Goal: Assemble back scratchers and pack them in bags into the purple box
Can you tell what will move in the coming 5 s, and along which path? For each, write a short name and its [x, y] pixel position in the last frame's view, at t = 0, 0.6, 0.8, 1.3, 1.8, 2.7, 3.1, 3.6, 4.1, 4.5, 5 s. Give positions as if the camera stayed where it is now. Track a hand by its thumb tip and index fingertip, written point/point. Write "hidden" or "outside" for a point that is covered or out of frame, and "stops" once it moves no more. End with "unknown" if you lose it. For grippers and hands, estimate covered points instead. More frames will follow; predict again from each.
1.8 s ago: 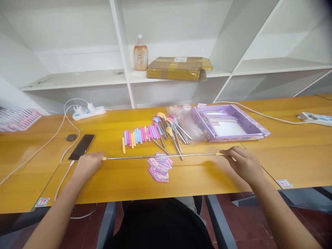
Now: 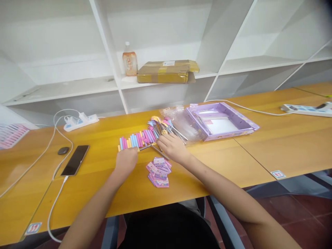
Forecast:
yellow telescopic back scratcher: [146, 147] [141, 142] [139, 141] [139, 141] [146, 146] [152, 152] [152, 150] [152, 153] [138, 148] [137, 151] [133, 145]
clear plastic bag: hidden hidden [185, 120] [183, 104] [135, 140] [106, 135] [107, 136] [115, 133] [112, 137] [118, 137] [133, 144]
left hand: [133, 151]/[134, 155] [135, 149]/[136, 146] [135, 148]/[136, 146] [136, 148]/[141, 149] [151, 156]/[151, 159] [118, 140]/[119, 145] [127, 142]/[126, 142] [134, 146]/[136, 145] [125, 141]/[126, 143] [137, 147]/[138, 149] [144, 151]/[146, 154]
right hand: [158, 142]/[159, 146] [186, 126]/[190, 123] [188, 127]/[191, 124] [187, 120]/[189, 122] [154, 149]/[153, 153] [155, 153]/[154, 161] [153, 152]/[156, 160] [151, 154]/[153, 161] [156, 160]/[149, 152] [153, 167]/[152, 160] [152, 166]/[148, 152]

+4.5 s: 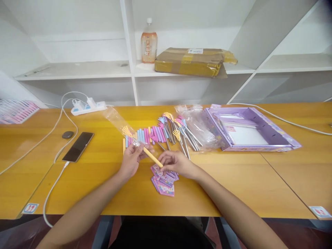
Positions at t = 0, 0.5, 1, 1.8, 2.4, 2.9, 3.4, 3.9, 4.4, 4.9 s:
yellow telescopic back scratcher: [143, 149] [140, 141] [145, 144] [146, 145] [151, 167] [137, 181] [139, 190] [139, 198] [138, 199] [140, 205]
clear plastic bag: [124, 129] [140, 140] [143, 141] [143, 141] [148, 160] [138, 183] [140, 191] [140, 196] [140, 197] [140, 204]
pink and purple label card: hidden hidden hidden hidden hidden hidden [166, 164] [166, 164] [167, 165] [158, 157]
left hand: [144, 145]/[145, 147] [151, 150]/[152, 154] [157, 158]/[157, 159] [161, 165]/[160, 160] [148, 151]/[148, 152] [143, 144]/[143, 147] [147, 148]/[146, 152] [148, 148]/[148, 156] [147, 148]/[148, 157] [157, 157]/[159, 158]
right hand: [159, 172]/[158, 162] [159, 169]/[156, 152] [163, 162]/[163, 162] [162, 157]/[161, 149] [164, 183]/[162, 180] [174, 150]/[190, 158] [173, 161]/[185, 162] [172, 160]/[184, 163] [166, 168]/[171, 163] [162, 158]/[164, 156]

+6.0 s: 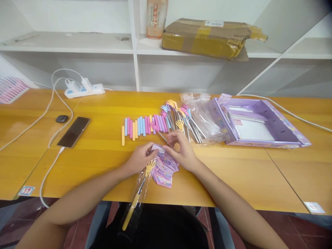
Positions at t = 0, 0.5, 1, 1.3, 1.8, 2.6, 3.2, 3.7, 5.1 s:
yellow telescopic back scratcher: [138, 194] [139, 194] [139, 194] [139, 194] [139, 195] [139, 196] [141, 195] [142, 195] [148, 194]
clear plastic bag: [139, 194] [139, 194] [139, 194] [139, 194] [139, 195] [140, 195] [141, 194] [144, 193] [148, 190]
pink and purple label card: [158, 149] [162, 142] [163, 145] [164, 142] [163, 141] [162, 149] [162, 148] [165, 150] [160, 148]
left hand: [159, 150]/[158, 152] [159, 151]/[160, 150] [161, 152]/[160, 153] [160, 152]/[162, 152] [160, 153]/[162, 153] [163, 155]/[161, 155] [161, 155]/[161, 149] [161, 156]/[165, 145] [157, 148]/[156, 146]
right hand: [163, 147]/[164, 141] [165, 145]/[164, 143] [164, 147]/[164, 147] [164, 145]/[164, 147] [163, 144]/[166, 148] [162, 149]/[167, 149] [164, 147]/[167, 146] [167, 142]/[167, 145] [159, 151]/[163, 154]

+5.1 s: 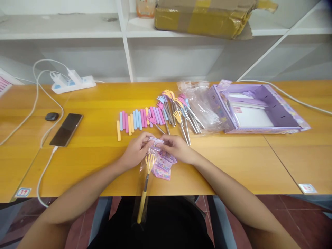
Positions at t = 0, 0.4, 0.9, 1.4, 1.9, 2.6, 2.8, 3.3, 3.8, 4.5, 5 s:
yellow telescopic back scratcher: [145, 189] [145, 177] [280, 72] [255, 88] [230, 105] stops
clear plastic bag: [146, 185] [144, 173] [294, 54] [260, 78] [230, 101] stops
pink and purple label card: [156, 142] [140, 130] outside [277, 41] [230, 78] stops
yellow handle grip: [118, 131] [118, 131] [118, 131] [118, 131] [118, 131] [118, 131] [118, 131] [117, 129] [113, 128] [114, 126] [133, 129]
left hand: [153, 141]/[153, 140] [140, 128]/[138, 126] [137, 129]/[141, 129] [137, 127]/[140, 130] [114, 114]/[116, 115] [142, 139]/[146, 141] [148, 148]/[150, 151] [117, 124]/[112, 121] [115, 129]/[109, 120] [116, 127]/[110, 116] [134, 129]/[137, 121]
right hand: [155, 145]/[160, 148] [137, 176]/[145, 169] [269, 74]/[261, 78] unknown

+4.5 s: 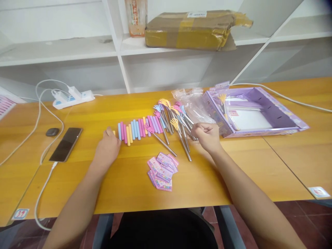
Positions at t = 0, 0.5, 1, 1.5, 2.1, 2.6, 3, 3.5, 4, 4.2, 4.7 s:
yellow handle grip: [114, 137] [132, 139] [146, 146] [146, 146] [146, 148] [145, 147] [147, 150] [149, 152] [150, 153] [148, 151] [154, 153]
metal telescopic rod with yellow claw: [182, 140] [182, 139] [189, 126] [179, 132] [181, 132] [181, 133] [181, 133] [181, 134] [177, 139] [175, 139] [177, 141]
left hand: [116, 139]/[109, 128] [133, 140]/[135, 132] [145, 148]/[150, 143] [146, 149]/[150, 144] [146, 150]/[151, 145] [145, 150]/[151, 144] [147, 152]/[153, 146] [149, 153]/[154, 148] [151, 155]/[156, 150] [149, 153]/[154, 149] [154, 155]/[153, 156]
right hand: [190, 128]/[206, 135] [178, 136]/[185, 139] [191, 121]/[185, 126] [182, 128]/[179, 132] [184, 131]/[179, 134] [181, 134]/[176, 134] [180, 133]/[175, 135] [177, 136]/[172, 138] [166, 144]/[162, 147] [166, 143]/[160, 146] [201, 122]/[175, 134]

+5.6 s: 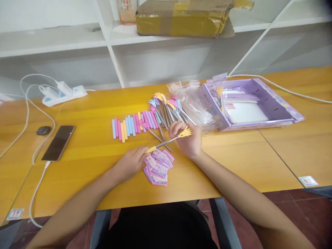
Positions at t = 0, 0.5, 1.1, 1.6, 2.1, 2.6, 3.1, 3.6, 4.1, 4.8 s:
yellow handle grip: [148, 151] [148, 152] [148, 153] [148, 153] [149, 154] [133, 140] [136, 170] [122, 163] [87, 164] [113, 168]
metal telescopic rod with yellow claw: [173, 139] [171, 141] [170, 143] [168, 144] [169, 145] [155, 129] [161, 167] [160, 160] [175, 158] [166, 163]
left hand: [148, 153]/[150, 152] [149, 155]/[152, 151] [148, 155]/[151, 151] [149, 156]/[153, 152] [151, 157]/[154, 153] [134, 143]/[133, 149] [137, 175]/[140, 167] [119, 166]/[119, 164] [88, 167]/[91, 163] [109, 174]/[118, 166]
right hand: [192, 117]/[175, 136] [191, 119]/[176, 141] [184, 124]/[175, 144] [184, 125]/[173, 147] [185, 126]/[174, 145] [167, 133]/[164, 120] [175, 164]/[168, 162] [195, 159]/[187, 158] [245, 154]/[244, 152] [207, 161]/[203, 161]

